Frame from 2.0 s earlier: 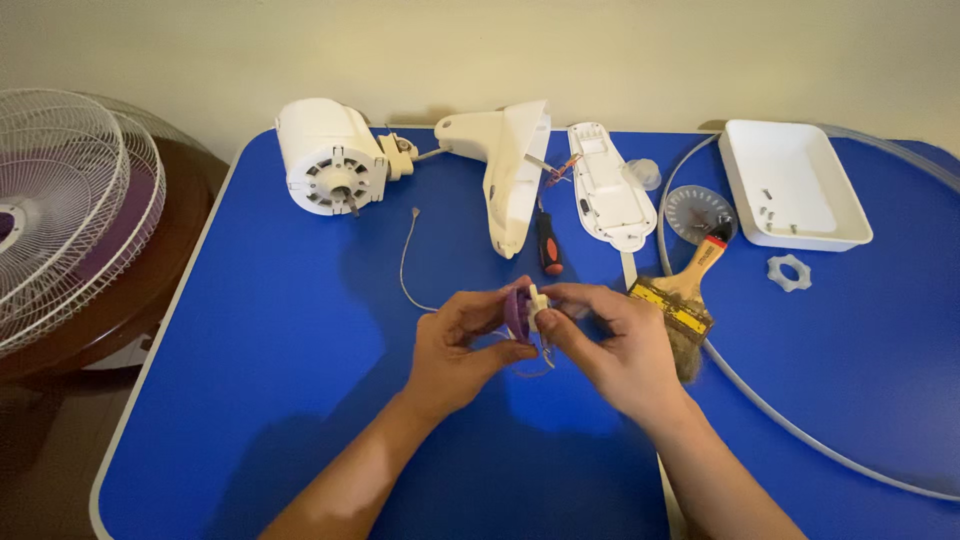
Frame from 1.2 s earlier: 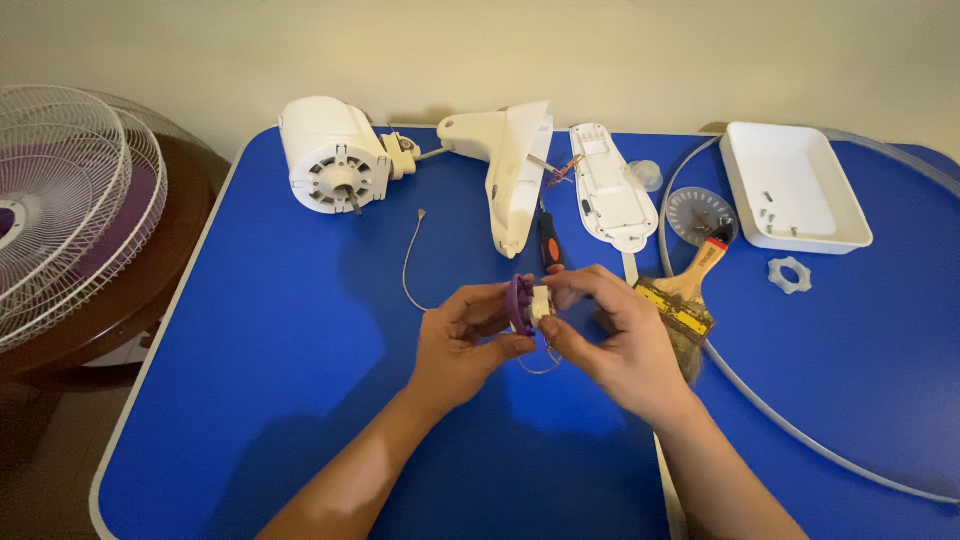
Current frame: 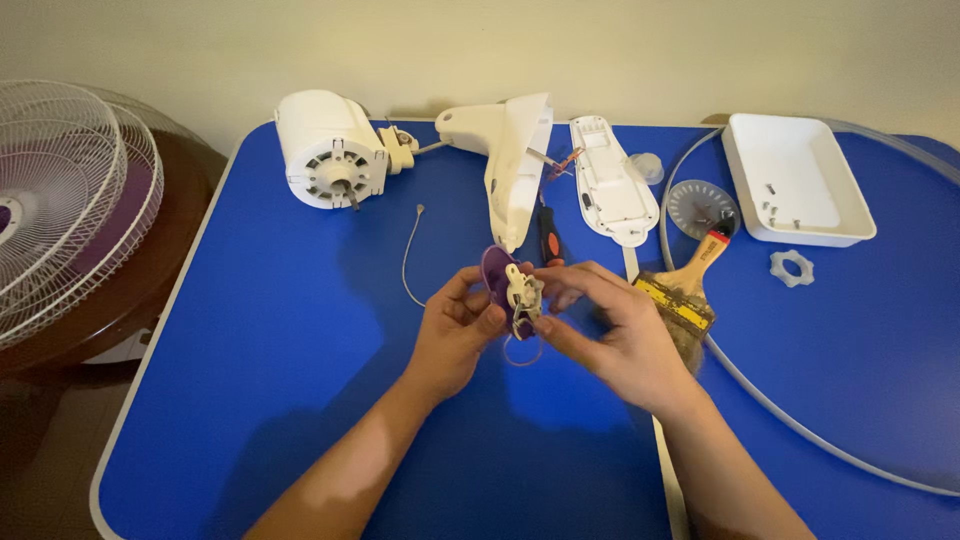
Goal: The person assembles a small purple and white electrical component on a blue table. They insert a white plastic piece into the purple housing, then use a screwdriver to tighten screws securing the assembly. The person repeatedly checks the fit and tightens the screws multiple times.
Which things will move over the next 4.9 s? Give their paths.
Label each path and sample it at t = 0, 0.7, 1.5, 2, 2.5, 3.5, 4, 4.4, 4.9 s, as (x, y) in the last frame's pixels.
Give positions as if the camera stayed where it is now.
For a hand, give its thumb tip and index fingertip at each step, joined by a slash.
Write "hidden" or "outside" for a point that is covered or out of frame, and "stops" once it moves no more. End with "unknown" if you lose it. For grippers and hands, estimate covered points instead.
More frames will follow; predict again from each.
purple housing with white pull-cord switch: (511, 291) (531, 296) (556, 290) (556, 274) (556, 274) (558, 274) (531, 260) (520, 257) (519, 262)
small metal nut: hidden (685, 396) hidden hidden hidden (700, 404) (666, 327) (641, 269) (610, 198)
left hand: (501, 308)/(509, 268) (510, 297)/(537, 271) (537, 289)/(563, 275) (535, 272)/(560, 261) (534, 272)/(560, 263) (540, 273)/(562, 265) (515, 260)/(538, 248) (502, 254)/(530, 243) (506, 261)/(527, 245)
right hand: (541, 329)/(535, 276) (657, 328)/(655, 322) (680, 410)/(685, 400) (688, 413)/(685, 395) (692, 414)/(702, 407) (690, 410)/(701, 398) (652, 262)/(651, 254) (607, 192)/(612, 181) (536, 268)/(539, 253)

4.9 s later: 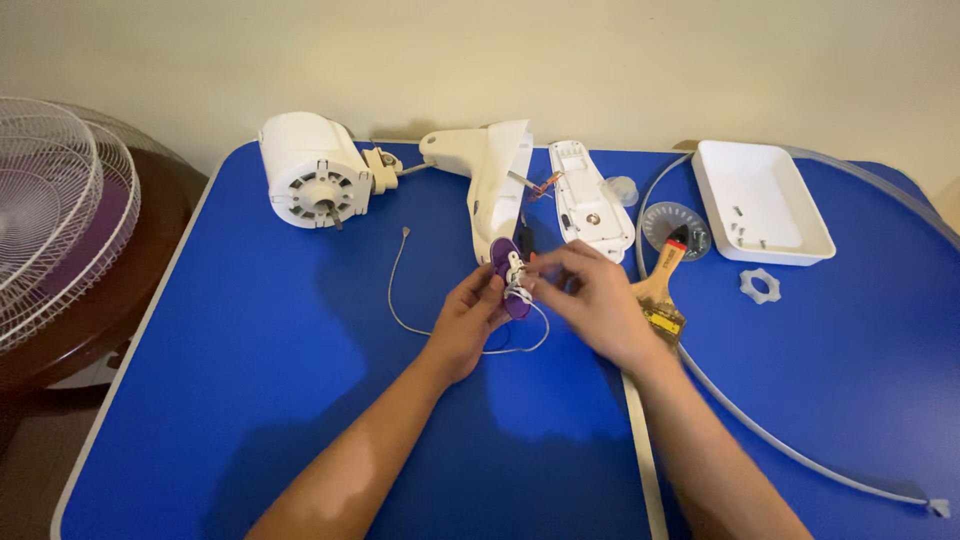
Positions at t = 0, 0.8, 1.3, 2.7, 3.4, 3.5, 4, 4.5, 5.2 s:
purple housing with white pull-cord switch: (511, 278) (517, 279) (524, 277) (515, 276) (524, 286) (524, 286) (528, 288) (524, 286) (519, 279)
left hand: (499, 276)/(517, 261) (504, 280)/(519, 261) (525, 298)/(513, 256) (499, 281)/(511, 262) (510, 292)/(517, 275) stops
right hand: (529, 284)/(531, 269) (545, 285)/(547, 271) (540, 284)/(521, 278) (523, 317)/(529, 269) (523, 316)/(529, 276) (524, 320)/(534, 277) (528, 318)/(540, 281) (525, 319)/(538, 279) (516, 320)/(535, 280)

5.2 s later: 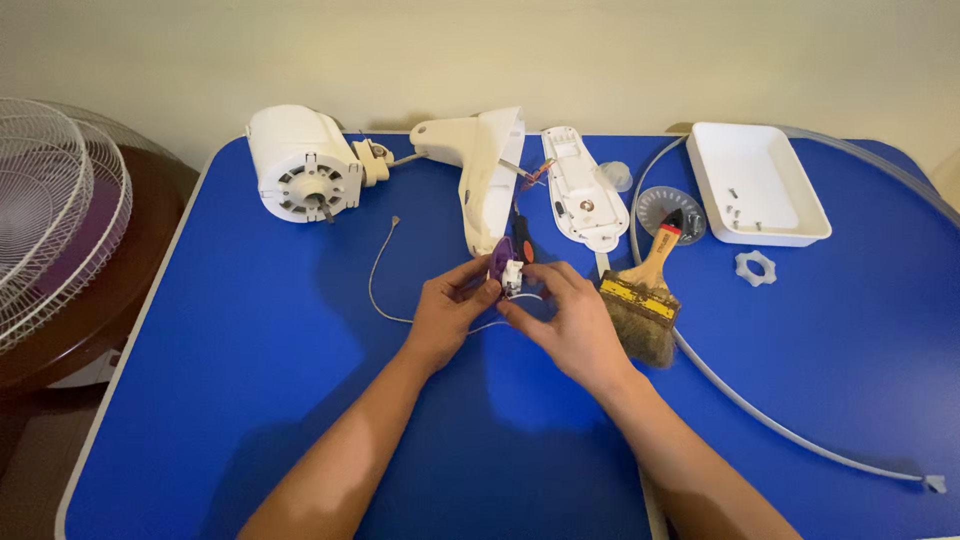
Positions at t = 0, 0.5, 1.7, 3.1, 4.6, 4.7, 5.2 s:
purple housing with white pull-cord switch: (507, 272) (510, 271) (510, 272) (511, 270) (524, 288) (523, 284) (521, 277)
left hand: (496, 285)/(498, 258) (499, 289)/(504, 261) (496, 280)/(501, 255) (503, 287)/(512, 258) (523, 324)/(524, 266) (521, 317)/(522, 264) (519, 314)/(512, 262)
right hand: (503, 313)/(522, 272) (506, 300)/(524, 279) (505, 311)/(510, 305) (514, 303)/(514, 297) (533, 277)/(550, 304) (534, 277)/(544, 299) (541, 271)/(538, 297)

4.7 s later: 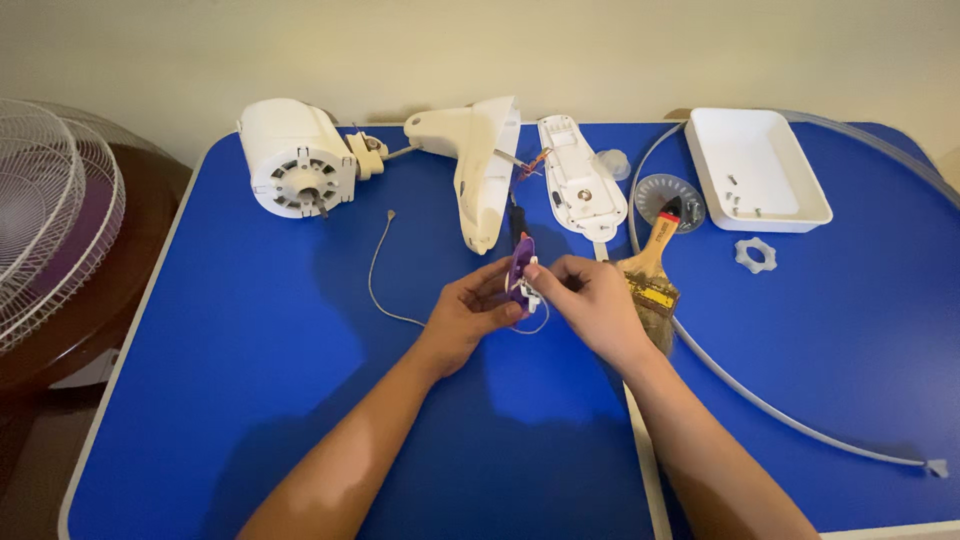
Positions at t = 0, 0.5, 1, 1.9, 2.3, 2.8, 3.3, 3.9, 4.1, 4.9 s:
left hand: (521, 311)/(521, 257) (519, 308)/(511, 255) (509, 293)/(507, 251) (512, 299)/(509, 257) (509, 296)/(506, 258) (520, 303)/(504, 245) (516, 301)/(505, 255) (493, 277)/(508, 262) (489, 276)/(507, 262) (505, 287)/(515, 275)
right hand: (534, 271)/(543, 292) (540, 264)/(538, 290) (522, 306)/(523, 244) (525, 308)/(529, 261) (525, 307)/(527, 259) (529, 302)/(527, 252) (527, 302)/(528, 253) (523, 309)/(525, 261) (522, 307)/(526, 260) (520, 300)/(536, 270)

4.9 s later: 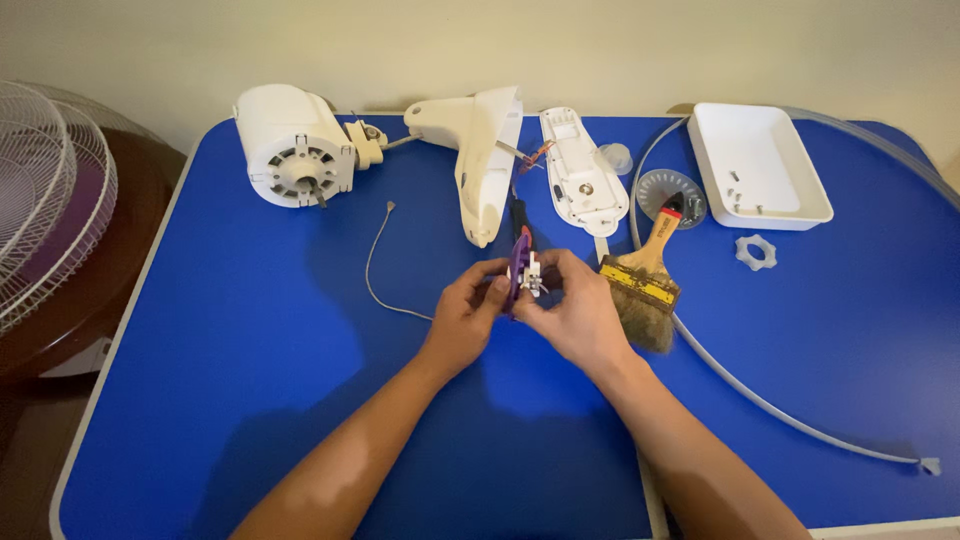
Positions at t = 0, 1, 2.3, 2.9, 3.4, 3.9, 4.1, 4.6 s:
purple housing with white pull-cord switch: (523, 274) (520, 273) (509, 269) (511, 270) (508, 274) (507, 278) (504, 280) (514, 288)
left hand: (504, 280)/(513, 268) (496, 279)/(513, 266) (495, 272)/(508, 266) (486, 274)/(509, 253) (520, 298)/(514, 258) (530, 310)/(517, 266) (522, 305)/(512, 276) (528, 316)/(523, 279)
right hand: (519, 293)/(535, 264) (521, 288)/(531, 248) (522, 304)/(518, 252) (520, 299)/(521, 251) (525, 313)/(517, 258) (527, 306)/(518, 260) (518, 306)/(513, 265) (542, 278)/(537, 245)

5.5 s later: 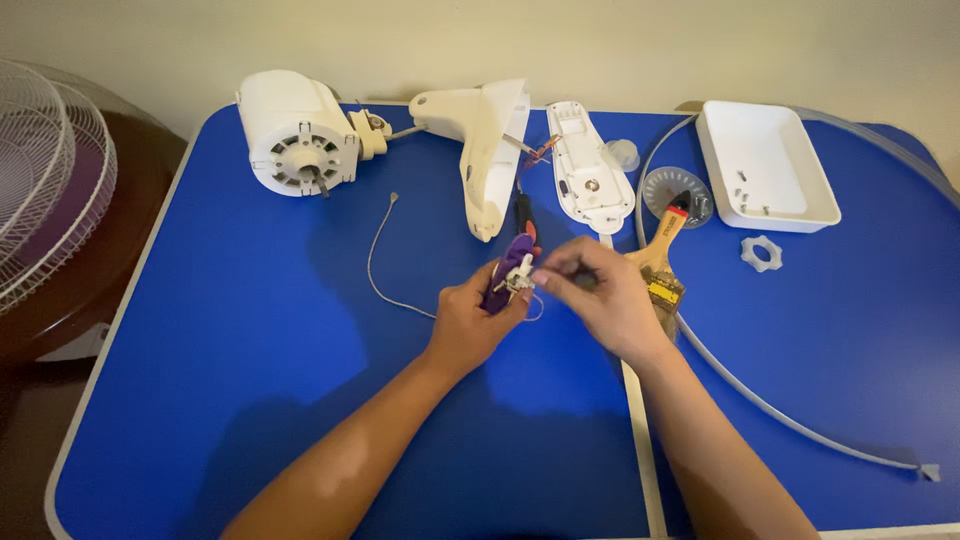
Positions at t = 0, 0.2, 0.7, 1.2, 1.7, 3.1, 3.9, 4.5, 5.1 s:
left hand: (527, 294)/(520, 257) (532, 297)/(523, 261) (533, 288)/(523, 245) (539, 290)/(524, 240) (527, 298)/(514, 230) (528, 302)/(496, 226) (534, 306)/(523, 238) (534, 313)/(530, 242) (520, 289)/(523, 267)
right hand: (540, 279)/(547, 269) (536, 285)/(537, 273) (534, 286)/(533, 280) (539, 277)/(538, 279) (537, 265)/(539, 265) (531, 275)/(532, 256) (528, 277)/(535, 264) (530, 279)/(535, 263) (527, 284)/(532, 272)

